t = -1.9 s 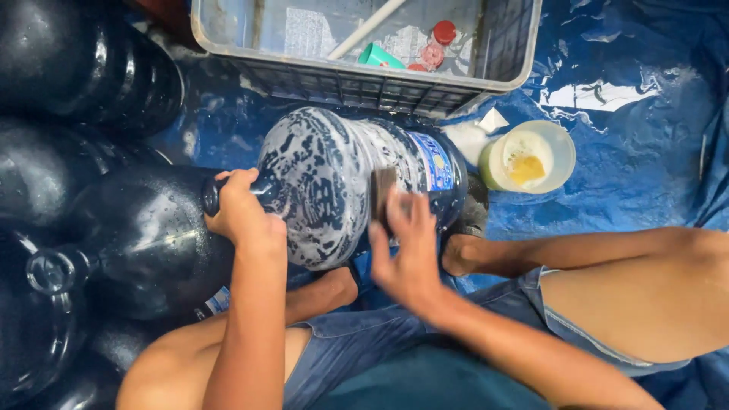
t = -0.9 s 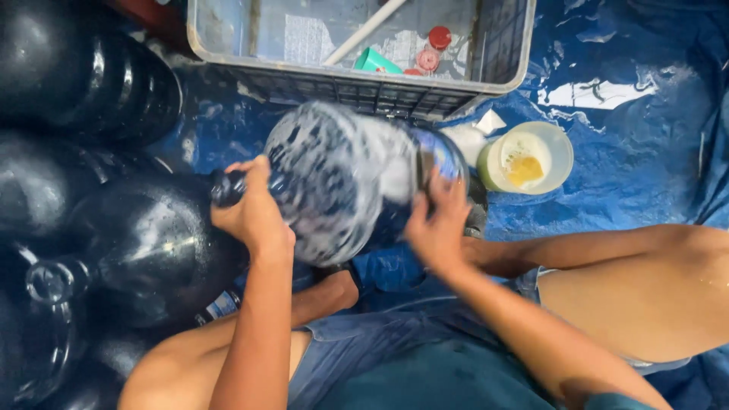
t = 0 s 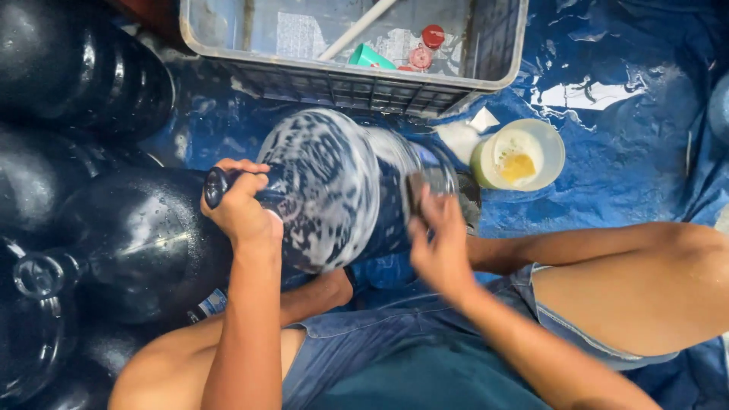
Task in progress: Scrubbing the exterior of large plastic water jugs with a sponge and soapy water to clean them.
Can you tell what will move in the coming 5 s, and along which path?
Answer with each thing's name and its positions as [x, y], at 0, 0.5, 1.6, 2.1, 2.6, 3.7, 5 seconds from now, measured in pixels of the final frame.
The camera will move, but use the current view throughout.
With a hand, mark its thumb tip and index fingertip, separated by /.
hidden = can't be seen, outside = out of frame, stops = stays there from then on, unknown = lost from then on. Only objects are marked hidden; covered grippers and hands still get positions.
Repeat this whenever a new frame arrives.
dark scrubbing sponge: [417, 198] [390, 194] [391, 131] [386, 207] [390, 214] [374, 122] [427, 173]
left hand: [267, 181]/[239, 170] [255, 179]/[230, 173] [265, 184]/[240, 178] [249, 177]/[226, 174] [242, 171]/[222, 172] [282, 185]/[256, 166] [279, 187]/[252, 166]
right hand: [413, 220]/[417, 186] [385, 225]/[384, 194] [403, 150]/[398, 130] [381, 233]/[384, 202] [395, 239]/[392, 202] [383, 137]/[375, 120] [429, 195]/[434, 173]

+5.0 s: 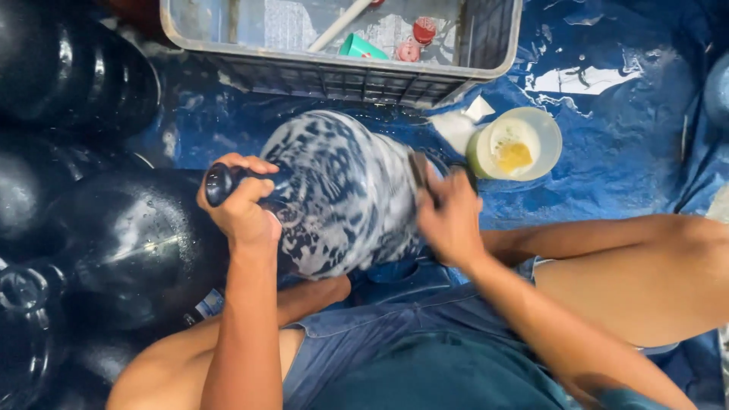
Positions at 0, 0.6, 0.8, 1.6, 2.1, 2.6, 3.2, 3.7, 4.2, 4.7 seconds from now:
soapy blue water jug: [337, 196] [337, 196] [332, 193] [325, 188] [323, 191] [331, 184] [333, 189] [348, 203] [351, 209] [343, 199]
dark scrubbing sponge: [420, 173] [404, 148] [418, 207] [405, 160] [388, 192] [373, 186] [399, 156] [389, 139] [363, 128] [519, 130]
left hand: [271, 191]/[242, 170] [256, 189]/[229, 168] [247, 184]/[221, 167] [226, 166]/[205, 162] [224, 164]/[203, 162] [233, 165]/[213, 161] [259, 157]/[232, 155] [286, 184]/[266, 161] [279, 202]/[261, 172] [237, 148]/[213, 166]
right hand: [423, 195]/[428, 173] [420, 171]/[407, 144] [430, 236]/[420, 202] [418, 186]/[404, 155] [391, 213]/[391, 183] [382, 212]/[373, 180] [407, 184]/[404, 150] [401, 166]/[398, 131] [381, 148]/[365, 123] [529, 137]/[539, 129]

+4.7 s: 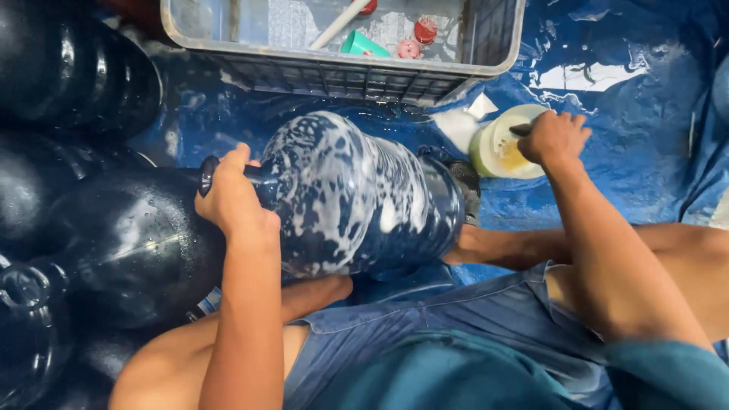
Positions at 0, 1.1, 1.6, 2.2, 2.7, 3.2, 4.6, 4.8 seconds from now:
dark scrubbing sponge: [523, 131] [376, 122] [366, 173] [391, 156] [381, 208] [387, 159] [408, 166] [377, 203]
left hand: [240, 145]/[216, 163] [279, 173]/[250, 161] [263, 169]/[236, 154] [263, 169]/[235, 158] [249, 154]/[216, 158] [261, 152]/[234, 150] [263, 181]/[232, 160] [267, 177]/[236, 156]
right hand: [533, 137]/[542, 129] [392, 142]/[381, 113] [385, 203]/[374, 167] [405, 180]/[395, 148] [371, 237]/[381, 192] [389, 187]/[392, 143] [428, 187]/[412, 162] [394, 218]/[380, 195]

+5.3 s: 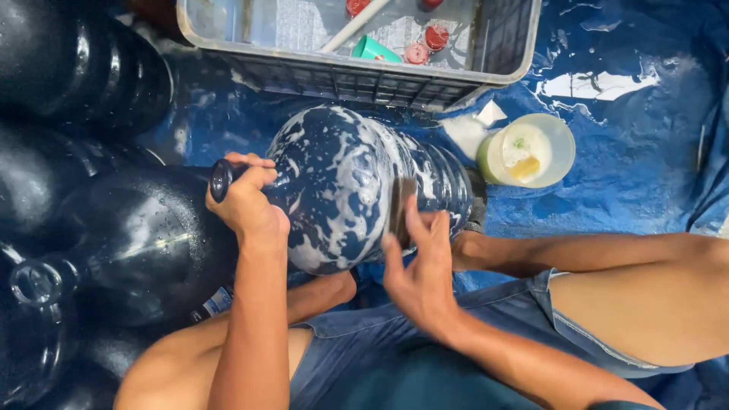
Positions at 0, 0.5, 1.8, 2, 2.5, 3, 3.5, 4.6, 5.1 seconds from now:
soapy blue water jug: [351, 190] [342, 191] [348, 190] [352, 194] [351, 197] [347, 205] [347, 209] [347, 200] [345, 185]
dark scrubbing sponge: [402, 207] [380, 205] [391, 207] [373, 119] [382, 190] [412, 166] [388, 173] [521, 157] [428, 176]
left hand: [277, 178]/[247, 164] [252, 171]/[225, 168] [254, 169]/[231, 170] [273, 170]/[245, 169] [274, 172]/[247, 160] [272, 187]/[246, 162] [275, 192]/[252, 162] [249, 153]/[227, 161] [270, 167]/[237, 161]
right hand: [387, 238]/[405, 195] [375, 236]/[382, 196] [374, 232]/[387, 199] [388, 130]/[378, 124] [397, 216]/[390, 188] [421, 189]/[414, 158] [403, 202]/[395, 163] [512, 170]/[528, 164] [441, 203]/[438, 169]

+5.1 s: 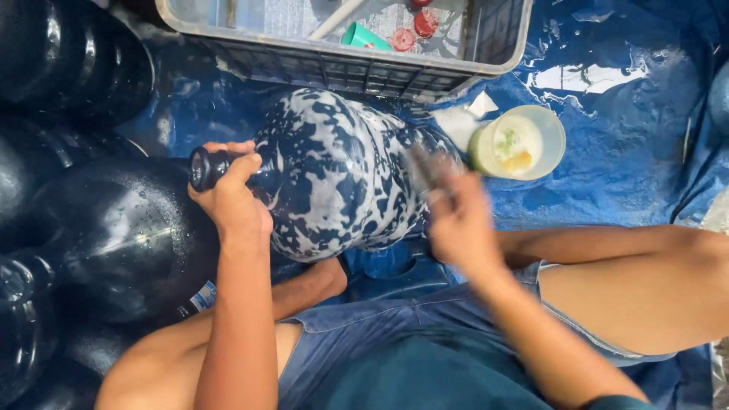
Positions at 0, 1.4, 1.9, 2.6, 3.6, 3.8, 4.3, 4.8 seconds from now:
soapy blue water jug: [337, 177] [333, 181] [330, 182] [329, 182] [331, 191] [337, 189] [340, 199] [334, 180]
dark scrubbing sponge: [423, 169] [411, 164] [402, 181] [402, 147] [424, 176] [389, 194] [406, 161] [396, 198]
left hand: [260, 157]/[225, 150] [262, 184]/[216, 160] [246, 157]/[207, 153] [252, 147]/[216, 146] [252, 160]/[217, 147] [259, 152]/[224, 133] [270, 163]/[236, 148] [250, 155]/[216, 140]
right hand: [435, 195]/[432, 161] [426, 195]/[415, 161] [400, 209]/[405, 172] [404, 173]/[410, 143] [430, 199]/[426, 171] [409, 209]/[393, 191] [416, 188]/[411, 157] [402, 220]/[400, 192]

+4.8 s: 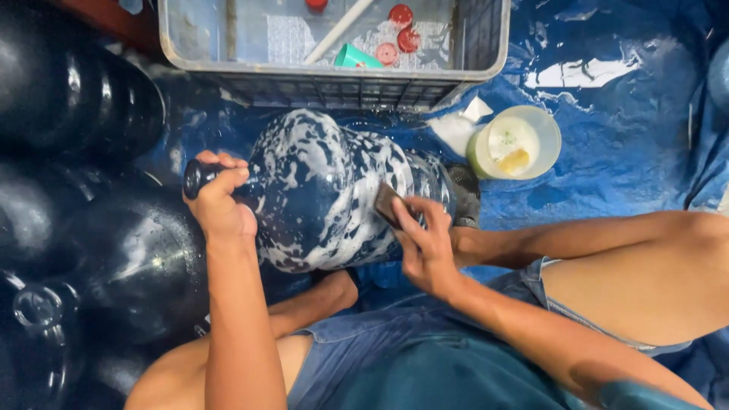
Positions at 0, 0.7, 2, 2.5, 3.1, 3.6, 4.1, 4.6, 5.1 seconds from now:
soapy blue water jug: [330, 192] [336, 203] [344, 210] [333, 201] [341, 196] [345, 199] [339, 200] [340, 198] [346, 193]
dark scrubbing sponge: [390, 205] [425, 193] [382, 151] [388, 158] [387, 193] [368, 130] [351, 199] [356, 199] [351, 236]
left hand: [248, 175]/[215, 163] [268, 188]/[233, 171] [279, 194]/[247, 172] [265, 184]/[231, 167] [266, 176]/[235, 172] [274, 183]/[239, 171] [282, 179]/[251, 165] [284, 175]/[254, 159] [280, 171]/[251, 158]
right hand: [398, 227]/[392, 199] [423, 217]/[426, 185] [399, 160]/[385, 145] [400, 188]/[390, 153] [375, 218]/[386, 176] [372, 148]/[368, 132] [387, 210]/[345, 194] [399, 214]/[356, 193] [390, 251]/[348, 234]

